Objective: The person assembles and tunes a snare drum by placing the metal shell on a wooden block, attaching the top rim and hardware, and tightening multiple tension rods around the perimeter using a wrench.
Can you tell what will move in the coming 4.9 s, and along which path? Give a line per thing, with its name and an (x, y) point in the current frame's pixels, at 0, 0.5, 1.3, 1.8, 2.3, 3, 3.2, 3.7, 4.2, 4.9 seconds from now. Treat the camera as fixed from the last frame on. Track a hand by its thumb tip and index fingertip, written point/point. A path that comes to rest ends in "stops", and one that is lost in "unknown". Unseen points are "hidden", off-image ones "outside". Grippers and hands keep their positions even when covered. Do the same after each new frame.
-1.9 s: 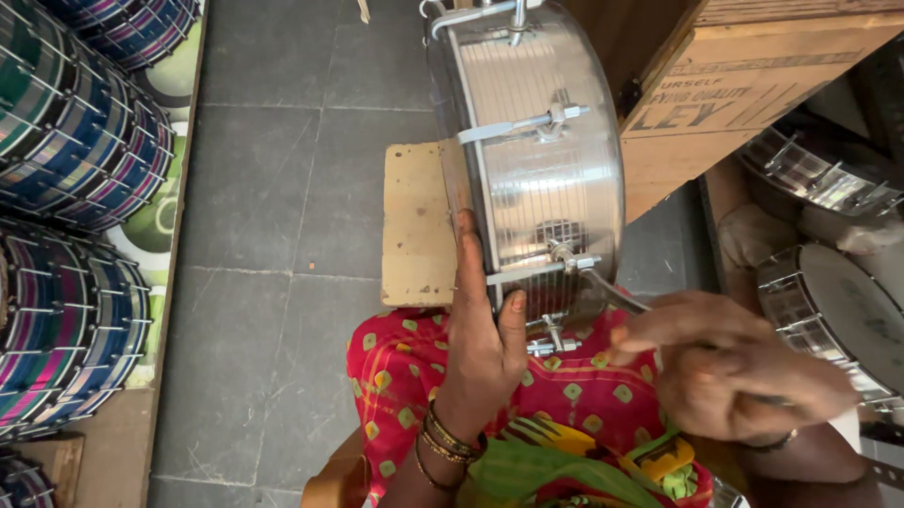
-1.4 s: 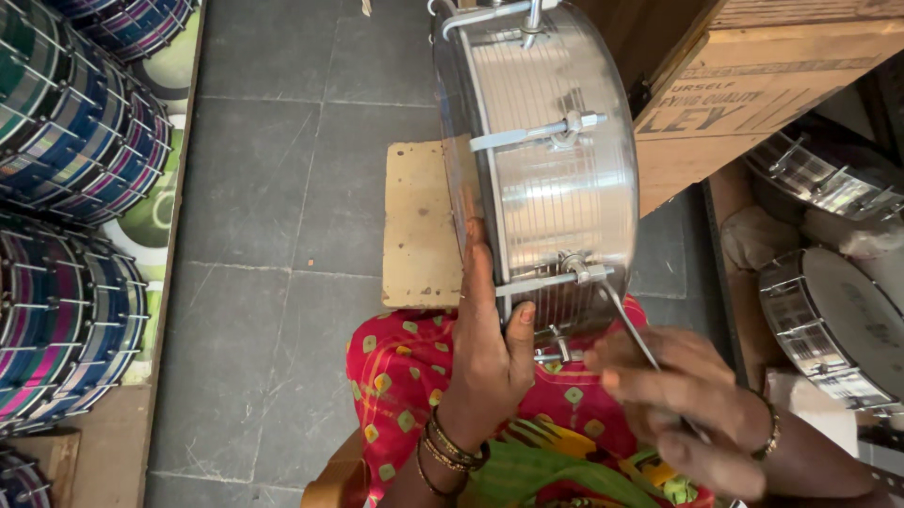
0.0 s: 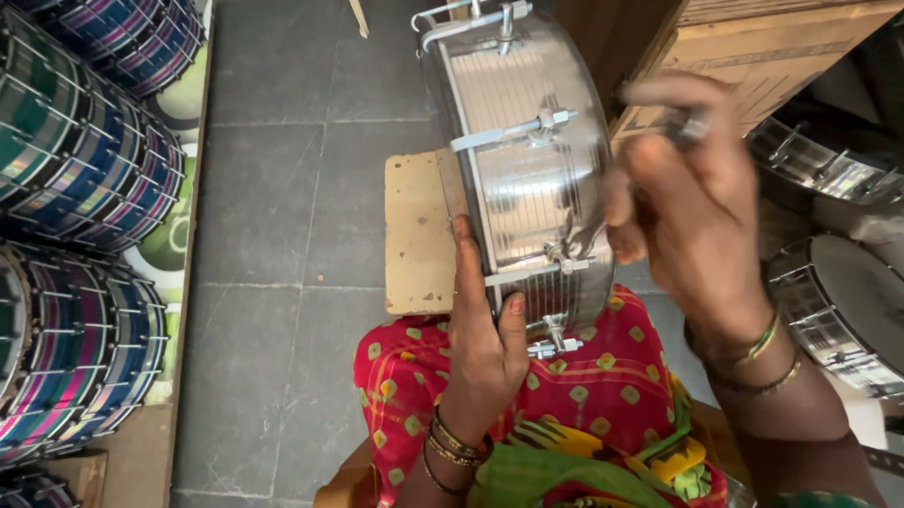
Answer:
steel snare drum: (523, 178) (533, 167) (536, 171) (541, 185) (537, 173) (533, 163) (542, 163) (549, 162) (540, 162) (570, 233)
metal wrench: (653, 162) (703, 268) (690, 267) (746, 275) (664, 336) (709, 184) (645, 145) (664, 294) (711, 217) (657, 315)
left hand: (512, 295)/(460, 234) (517, 298)/(462, 236) (520, 297)/(467, 234) (528, 295)/(473, 229) (520, 297)/(467, 232) (536, 299)/(487, 236) (539, 287)/(494, 226) (534, 285)/(487, 220) (537, 282)/(484, 219) (558, 169)/(549, 92)
right hand: (654, 140)/(645, 108) (691, 246)/(673, 200) (655, 269)/(638, 259) (730, 250)/(755, 202) (663, 375)/(643, 351) (698, 145)/(704, 98) (647, 110)/(640, 66) (695, 301)/(720, 272) (692, 196)/(718, 156) (637, 306)/(660, 287)

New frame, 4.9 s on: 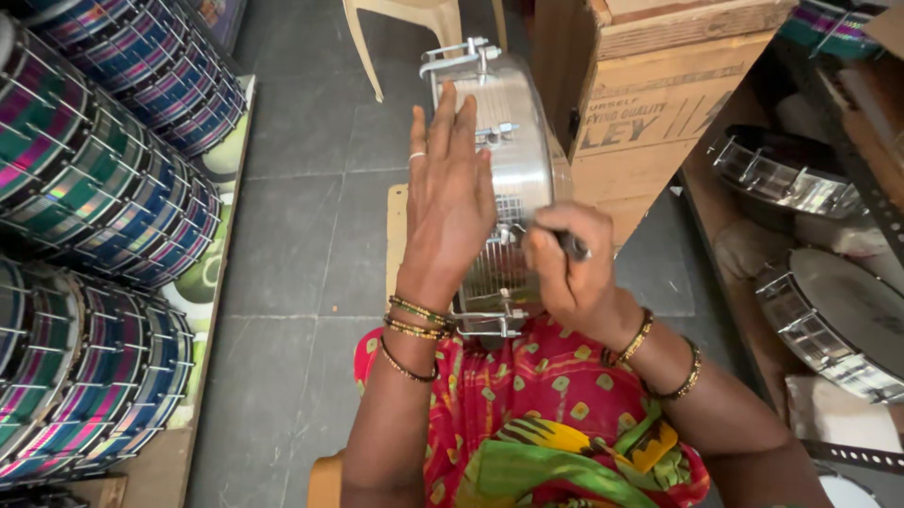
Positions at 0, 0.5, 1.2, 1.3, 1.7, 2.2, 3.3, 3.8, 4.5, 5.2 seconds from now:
steel snare drum: (497, 192) (482, 200) (463, 185) (457, 188) (456, 193) (459, 186) (451, 183) (429, 189) (457, 189) (450, 195)
metal wrench: (554, 237) (550, 327) (576, 206) (555, 191) (532, 143) (505, 142) (507, 148) (494, 244) (491, 133) (481, 248)
left hand: (483, 146)/(469, 92) (455, 216)/(464, 177) (460, 233)/(467, 199) (461, 231)/(466, 200) (460, 228)/(463, 198) (465, 231)/(466, 200) (447, 220)/(447, 194) (417, 206)/(420, 184) (453, 222)/(456, 198) (438, 220)/(442, 195)
right hand: (541, 235)/(550, 214) (538, 342)/(540, 325) (582, 198)/(609, 162) (564, 162)/(584, 124) (524, 112)/(533, 79) (483, 108)/(475, 94) (506, 121)/(511, 95) (489, 302)/(477, 278) (470, 100)/(462, 81) (472, 310)/(456, 295)

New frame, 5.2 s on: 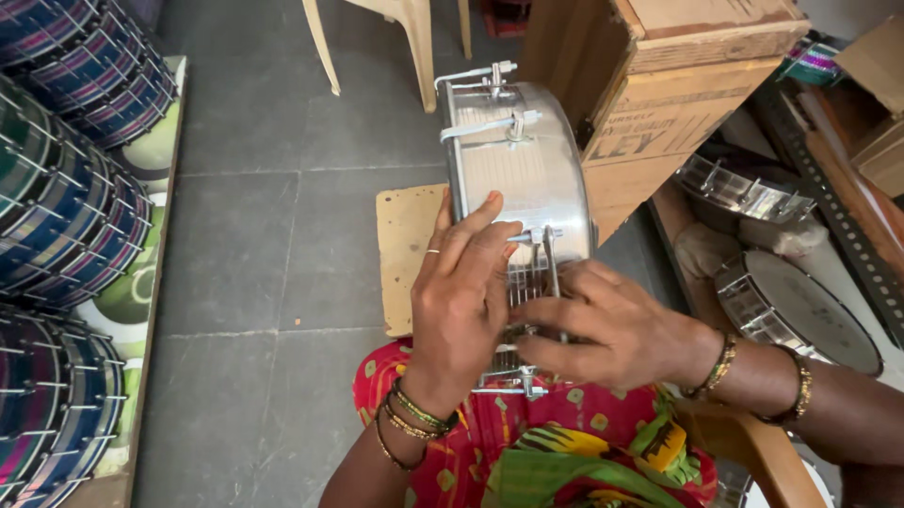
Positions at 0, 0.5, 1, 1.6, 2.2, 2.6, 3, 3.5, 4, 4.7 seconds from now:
steel snare drum: (517, 226) (533, 230) (525, 226) (521, 222) (522, 228) (524, 225) (514, 226) (525, 229) (498, 221) (494, 220)
metal wrench: (555, 286) (591, 161) (578, 160) (549, 286) (567, 158) (601, 220) (653, 267) (575, 173) (655, 216) (549, 257)
left hand: (500, 253)/(510, 226) (524, 258)/(533, 231) (513, 256)/(522, 230) (496, 252)/(509, 224) (505, 257)/(516, 231) (503, 261)/(516, 235) (489, 254)/(504, 226) (502, 261)/(516, 234) (473, 240)/(482, 217) (470, 241)/(482, 210)
right hand: (545, 358)/(532, 343) (593, 113)/(576, 93) (569, 112)/(550, 101) (526, 350)/(515, 336) (559, 110)/(537, 101) (580, 214)/(563, 193) (675, 282)/(644, 249) (567, 142)/(545, 125) (647, 232)/(618, 202) (529, 265)/(525, 267)

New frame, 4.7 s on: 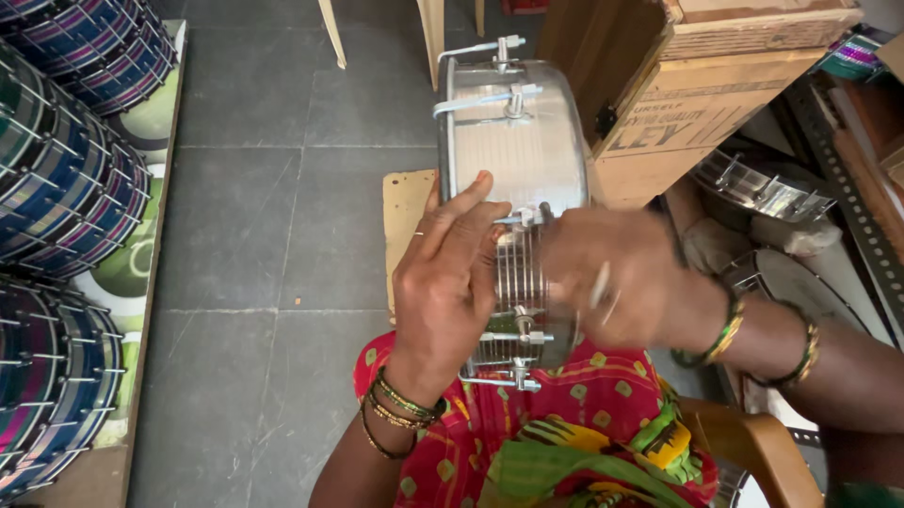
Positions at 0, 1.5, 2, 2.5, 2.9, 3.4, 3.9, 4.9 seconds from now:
steel snare drum: (514, 212) (532, 222) (547, 232) (537, 225) (547, 230) (549, 229) (546, 229) (557, 230)
metal wrench: (576, 257) (622, 270) (613, 158) (567, 307) (729, 223) (629, 311) (635, 159) (636, 305)
left hand: (486, 234)/(501, 201) (504, 238)/(444, 167) (517, 249)/(464, 172) (501, 235)/(443, 166) (517, 246)/(460, 173) (515, 248)/(463, 171) (510, 249)/(459, 173) (518, 253)/(474, 175)
right hand: (554, 265)/(548, 267) (623, 304)/(577, 288) (617, 95)/(581, 103) (534, 361)/(530, 335) (759, 226)/(756, 169) (614, 350)/(628, 339) (660, 107)/(629, 86) (609, 321)/(616, 299)

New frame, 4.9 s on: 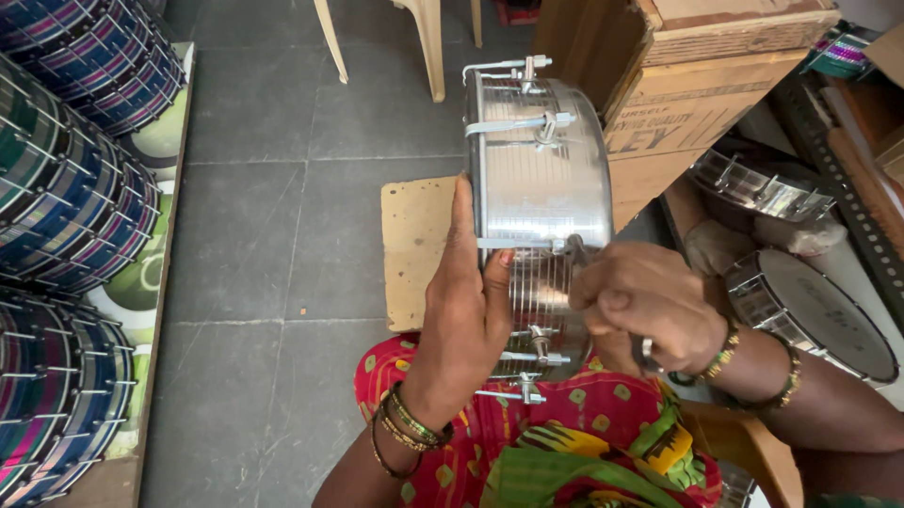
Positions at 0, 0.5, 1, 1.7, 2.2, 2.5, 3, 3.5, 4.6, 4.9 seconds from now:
metal wrench: (610, 296) (657, 218) (603, 163) (613, 172) (613, 183) (667, 215) (598, 167) (626, 192) (691, 219) (616, 290)
left hand: (502, 251)/(456, 178) (496, 249)/(446, 179) (497, 252)/(447, 181) (497, 253)/(448, 184) (499, 258)/(446, 187) (494, 256)/(443, 187) (493, 250)/(443, 185) (486, 245)/(436, 181) (493, 258)/(446, 189) (494, 254)/(445, 186)
right hand: (586, 312)/(590, 290) (653, 198)/(667, 136) (613, 107)/(584, 91) (625, 119)/(602, 90) (613, 150)/(601, 104) (650, 200)/(682, 122) (603, 131)/(591, 80) (623, 173)/(634, 113) (684, 204)/(702, 142) (594, 294)/(586, 275)

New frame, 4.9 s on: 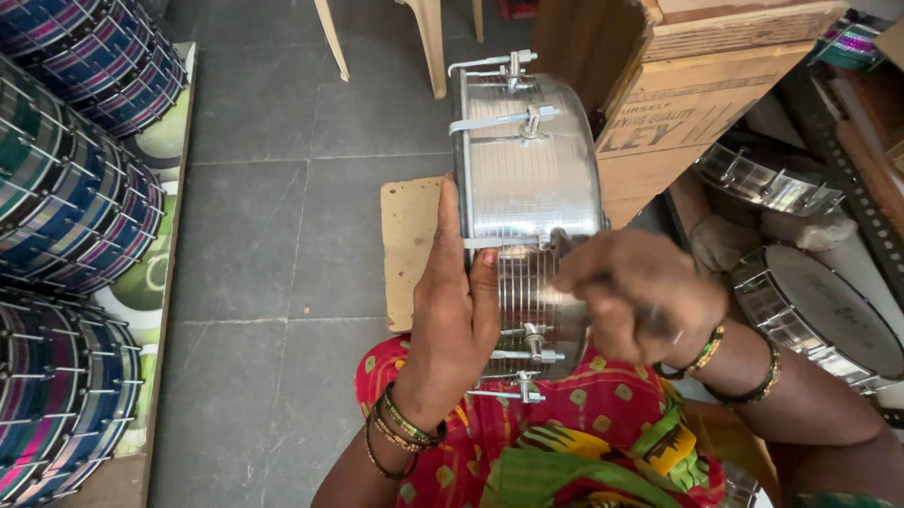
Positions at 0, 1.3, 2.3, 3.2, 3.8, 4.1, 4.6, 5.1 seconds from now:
steel snare drum: (528, 226) (546, 230) (547, 227) (542, 228) (551, 238) (553, 234) (549, 216) (545, 206)
metal wrench: (614, 286) (657, 228) (636, 183) (630, 203) (650, 208) (686, 190) (635, 322) (659, 309)
left hand: (491, 251)/(441, 182) (510, 264)/(465, 190) (518, 266)/(472, 190) (511, 262)/(470, 186) (525, 274)/(497, 194) (531, 279)/(507, 202) (510, 261)/(477, 187) (509, 264)/(474, 189)
right hand: (592, 291)/(583, 272) (652, 198)/(661, 132) (617, 147)/(616, 82) (609, 171)/(621, 95) (637, 176)/(667, 108) (675, 158)/(722, 88) (613, 351)/(587, 332) (669, 326)/(625, 305)

